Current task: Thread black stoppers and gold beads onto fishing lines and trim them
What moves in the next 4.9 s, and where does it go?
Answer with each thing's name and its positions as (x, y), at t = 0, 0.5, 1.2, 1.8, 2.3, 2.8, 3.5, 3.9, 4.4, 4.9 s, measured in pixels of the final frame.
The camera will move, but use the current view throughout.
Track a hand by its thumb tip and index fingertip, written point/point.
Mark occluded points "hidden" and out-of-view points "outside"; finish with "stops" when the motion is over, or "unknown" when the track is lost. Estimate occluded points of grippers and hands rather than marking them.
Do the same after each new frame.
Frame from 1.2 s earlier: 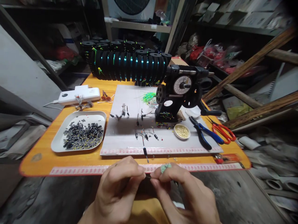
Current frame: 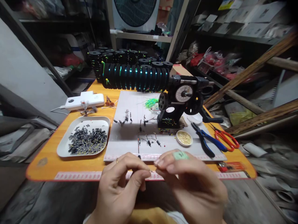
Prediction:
fishing line with black sinker: (139, 157) (136, 156) (135, 154) (133, 155) (136, 149) (139, 152) (141, 153) (137, 149) (139, 152) (137, 153)
left hand: (142, 168)/(148, 179) (139, 168)/(145, 177) (142, 169)/(149, 170) (139, 172)/(144, 177) (144, 164)/(151, 165) (147, 167)/(151, 171) (146, 165)/(147, 174) (141, 166)/(151, 166) (137, 166)/(138, 168) (139, 166)/(139, 169)
right hand: (165, 174)/(170, 176) (161, 170)/(151, 172) (167, 177)/(159, 182) (165, 170)/(176, 172) (161, 167)/(158, 177) (162, 166)/(164, 167) (153, 178)/(149, 187) (155, 166)/(154, 174) (147, 166)/(142, 171) (149, 169)/(140, 166)

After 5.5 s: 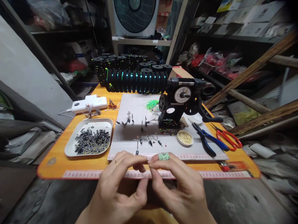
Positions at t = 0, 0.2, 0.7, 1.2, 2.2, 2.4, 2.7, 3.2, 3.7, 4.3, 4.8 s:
fishing line with black sinker: (137, 152) (136, 153) (135, 153) (137, 151) (141, 152) (139, 149) (142, 152) (142, 150) (151, 144) (143, 143) (152, 142)
left hand: (141, 173)/(147, 163) (142, 170)/(150, 171) (141, 172)/(145, 175) (140, 170)/(145, 174) (142, 171)/(147, 177) (143, 171)/(147, 174) (144, 170)/(148, 173) (144, 166)/(149, 169) (150, 164)/(149, 161) (142, 154)/(145, 156) (144, 153)/(146, 156)
right hand: (157, 169)/(152, 172) (158, 170)/(153, 171) (150, 171)/(152, 178) (154, 167)/(158, 170) (153, 172)/(149, 175) (155, 170)/(149, 173) (157, 171)/(150, 165) (159, 167)/(153, 167) (159, 164)/(157, 167) (157, 156)/(153, 157) (159, 157)/(156, 156)

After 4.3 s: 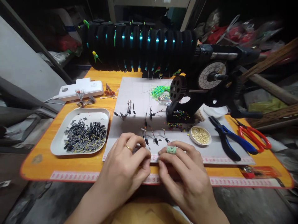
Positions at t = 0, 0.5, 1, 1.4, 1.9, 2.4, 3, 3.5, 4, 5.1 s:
fishing line with black sinker: (147, 142) (158, 141) (154, 143) (161, 139) (159, 143) (163, 141) (162, 142) (162, 147) (163, 171) (146, 163)
left hand: (144, 156)/(149, 159) (147, 155)/(149, 159) (147, 153)/(150, 157) (146, 152)/(150, 157) (146, 152)/(151, 157) (145, 151)/(151, 157) (145, 152)/(149, 158) (145, 186)/(156, 200) (173, 205)/(180, 205) (173, 177)/(168, 176)
right hand: (164, 160)/(159, 161) (166, 160)/(162, 159) (170, 159)/(167, 159) (175, 158)/(172, 158) (177, 159)/(174, 158) (178, 158)/(175, 158) (178, 160)/(175, 160) (182, 181)/(181, 184) outside/(176, 223) (164, 221)/outside

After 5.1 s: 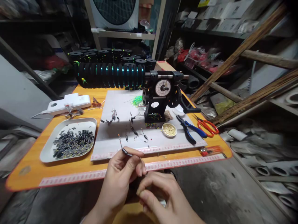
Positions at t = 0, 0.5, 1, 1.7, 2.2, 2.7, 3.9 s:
red-handled scissors: (207, 126) (205, 125) (196, 191) (159, 199) (180, 199) (204, 126) (200, 124)
fishing line with black sinker: (125, 151) (127, 151) (127, 152) (123, 155) (123, 153) (124, 147) (126, 140)
left hand: (140, 154)/(140, 157) (143, 154)/(140, 158) (135, 157)/(142, 161) (132, 161)/(139, 165) (131, 159)/(139, 163) (124, 152)/(137, 151) (124, 178)/(133, 183)
right hand: (140, 191)/(140, 201) (209, 125)/(208, 122) (187, 187)/(180, 166) (149, 221)/(129, 196) (173, 210)/(158, 192) (204, 123)/(203, 123) (120, 146)/(120, 154)

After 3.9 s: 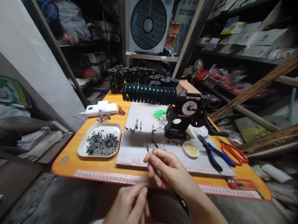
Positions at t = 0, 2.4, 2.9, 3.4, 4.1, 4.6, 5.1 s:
fishing line with black sinker: hidden (150, 149) (150, 149) (148, 149) (142, 150) (147, 150) (145, 150)
small black stopper: hidden hidden (95, 127) (95, 128) (135, 187) stops
left hand: (148, 188)/(152, 197) (85, 139)/(87, 142) (97, 131)/(95, 129) (94, 130)/(95, 131) (136, 183)/(127, 180) stops

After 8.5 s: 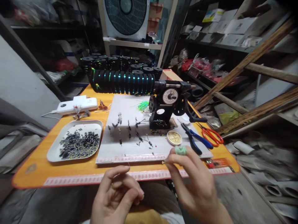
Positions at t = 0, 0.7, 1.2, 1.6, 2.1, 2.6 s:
fishing line with black sinker: hidden (130, 141) (126, 139) (121, 144) (128, 150) (128, 151)
small gold bead: (163, 162) (140, 188) (134, 191) hidden hidden hidden
right hand: (174, 162)/(169, 166) (150, 186)/(145, 194) (142, 196)/(136, 190) (141, 202)/(139, 214) (137, 188)/(139, 186) (134, 176)/(144, 178)

